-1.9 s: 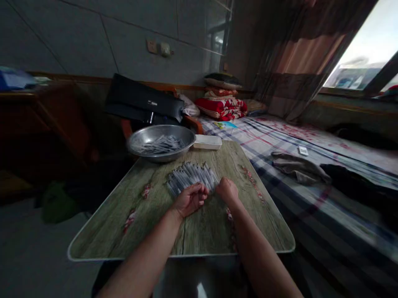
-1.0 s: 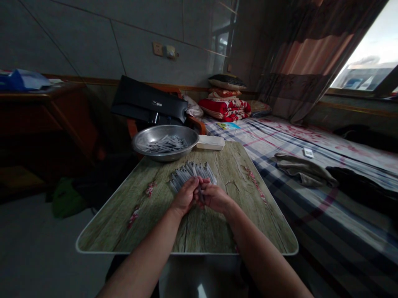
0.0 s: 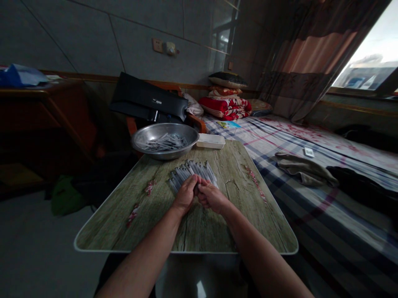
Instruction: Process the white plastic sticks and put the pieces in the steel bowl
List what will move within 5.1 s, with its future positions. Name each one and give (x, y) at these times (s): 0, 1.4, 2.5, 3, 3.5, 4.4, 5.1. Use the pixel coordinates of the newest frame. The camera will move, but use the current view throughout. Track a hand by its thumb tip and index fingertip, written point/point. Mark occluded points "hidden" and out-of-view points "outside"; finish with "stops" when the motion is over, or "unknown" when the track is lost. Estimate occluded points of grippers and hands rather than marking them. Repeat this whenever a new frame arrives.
white plastic stick: (198, 188) (194, 189) (194, 180) (194, 179) (194, 180) (192, 179) (173, 176)
left hand: (197, 176)/(199, 183) (200, 180)/(200, 176) (196, 174)/(196, 177) (197, 176)/(196, 177) (198, 175)/(197, 177) (190, 172)/(191, 175) (173, 169)/(172, 171)
right hand: (196, 184)/(199, 189) (209, 181)/(209, 181) (204, 180)/(206, 181) (206, 179)/(207, 179) (209, 174)/(209, 183) (211, 185)/(211, 179) (210, 182)/(214, 186)

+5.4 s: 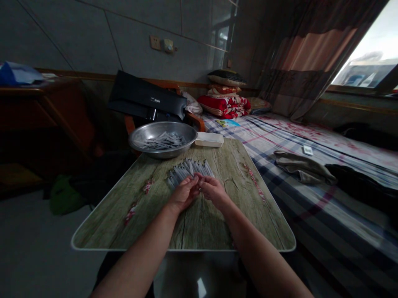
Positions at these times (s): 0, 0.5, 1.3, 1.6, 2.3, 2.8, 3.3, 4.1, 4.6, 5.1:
white plastic stick: (197, 183) (197, 189) (195, 187) (184, 176) hidden hidden hidden hidden hidden hidden
white plastic stick: hidden hidden hidden hidden hidden hidden hidden (208, 167) (204, 170) (199, 171)
pile of white plastic sticks: (190, 173) (190, 173) (190, 173) (190, 173) (196, 179) (192, 179) (185, 184) (181, 182) stops
left hand: (199, 177)/(198, 176) (197, 181)/(201, 178) (195, 180)/(199, 179) (182, 168)/(183, 167) (208, 159)/(212, 160) (210, 174)/(211, 175) (205, 187)/(208, 182) (204, 183)/(203, 177) (207, 170)/(210, 176) (204, 171)/(206, 179)
right hand: (199, 183)/(201, 184) (213, 180)/(213, 176) (220, 176)/(219, 168) (218, 178)/(216, 171) (220, 178)/(218, 171) (218, 181)/(214, 173) (209, 185)/(209, 185) (211, 181)/(212, 180) (205, 180)/(208, 182) (200, 179)/(202, 183)

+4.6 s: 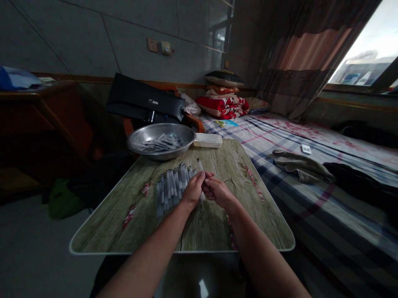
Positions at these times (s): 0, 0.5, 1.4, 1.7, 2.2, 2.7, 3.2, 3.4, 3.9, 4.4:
white plastic stick: (202, 171) (197, 172) (193, 171) (194, 179) (191, 188) (194, 175) (190, 174) stops
left hand: (205, 171)/(208, 177) (202, 172)/(204, 180) (194, 170)/(197, 177) (197, 174)/(197, 170) (198, 183)/(199, 181) (201, 175)/(202, 175) (196, 171)/(197, 173) stops
right hand: (204, 181)/(206, 183) (199, 180)/(200, 184) (197, 181)/(197, 186) (209, 179)/(208, 178) (208, 171)/(212, 184) (212, 171)/(214, 182) (209, 172)/(210, 182) (205, 177)/(209, 179) (208, 174)/(209, 179) (209, 172)/(208, 182)

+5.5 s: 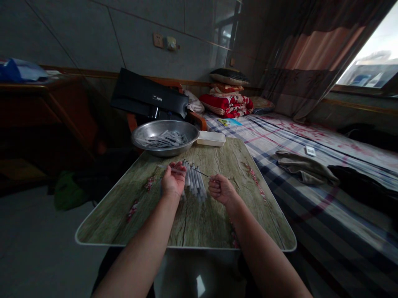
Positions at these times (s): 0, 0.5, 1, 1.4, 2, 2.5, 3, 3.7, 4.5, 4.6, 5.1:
white plastic stick: (175, 171) (198, 181) (203, 184) (202, 185) (182, 162) hidden hidden hidden hidden hidden hidden
white plastic stick: hidden hidden hidden hidden hidden (203, 184) (202, 166) (196, 169) stops
left hand: (169, 164)/(173, 164) (199, 168)/(199, 175) (203, 175)/(207, 173) (201, 175)/(206, 173) (182, 155)/(182, 150) (172, 127)/(174, 132) (207, 170)/(209, 170) (200, 170)/(200, 173) stops
right hand: (212, 179)/(218, 182) (207, 178)/(208, 179) (212, 178)/(208, 173) (211, 179)/(205, 169) (204, 186)/(203, 184) (204, 189)/(203, 183) (208, 183)/(206, 181) (200, 179)/(195, 173) (199, 180)/(194, 173) (198, 181)/(194, 173) (198, 178)/(193, 176)

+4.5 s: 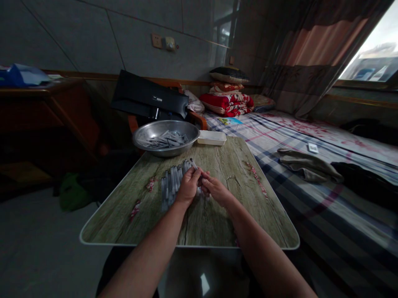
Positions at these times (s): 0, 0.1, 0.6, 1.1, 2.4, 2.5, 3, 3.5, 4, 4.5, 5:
left hand: (201, 169)/(201, 174) (202, 170)/(202, 174) (201, 169)/(201, 172) (195, 166)/(197, 170) (199, 168)/(200, 170) (198, 168)/(199, 170) (198, 168)/(198, 170) (198, 169)/(198, 170) (198, 168)/(197, 170) (196, 167)/(196, 170) (189, 165)/(192, 170)
right hand: (200, 179)/(195, 172) (199, 180)/(195, 172) (199, 178)/(194, 175) (206, 175)/(208, 180) (211, 171)/(215, 178) (210, 173)/(213, 175) (210, 172)/(211, 174) (212, 171)/(211, 177) (211, 170)/(211, 180) (209, 172)/(209, 180) (205, 183)/(206, 183)

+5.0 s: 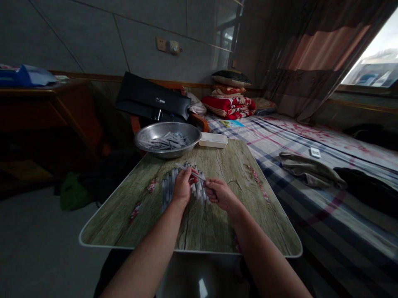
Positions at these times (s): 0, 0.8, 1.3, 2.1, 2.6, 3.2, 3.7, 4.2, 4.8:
white plastic stick: (195, 174) (171, 173) (195, 176) (203, 188) (191, 178) (173, 142) hidden hidden hidden
white plastic stick: hidden hidden hidden hidden hidden hidden hidden (209, 182) (199, 175)
left hand: (191, 167)/(194, 172) (176, 168)/(176, 169) (194, 170)/(196, 173) (207, 180)/(212, 176) (190, 171)/(190, 169) (177, 136)/(178, 137) (196, 176)/(194, 178) (199, 179)/(199, 181) (201, 177)/(202, 177)
right hand: (206, 186)/(207, 186) (212, 181)/(215, 185) (212, 183)/(207, 180) (208, 180)/(205, 174) (214, 176)/(214, 171) (213, 183)/(211, 176) (211, 189)/(210, 189) (214, 188)/(213, 188) (205, 181)/(199, 177)

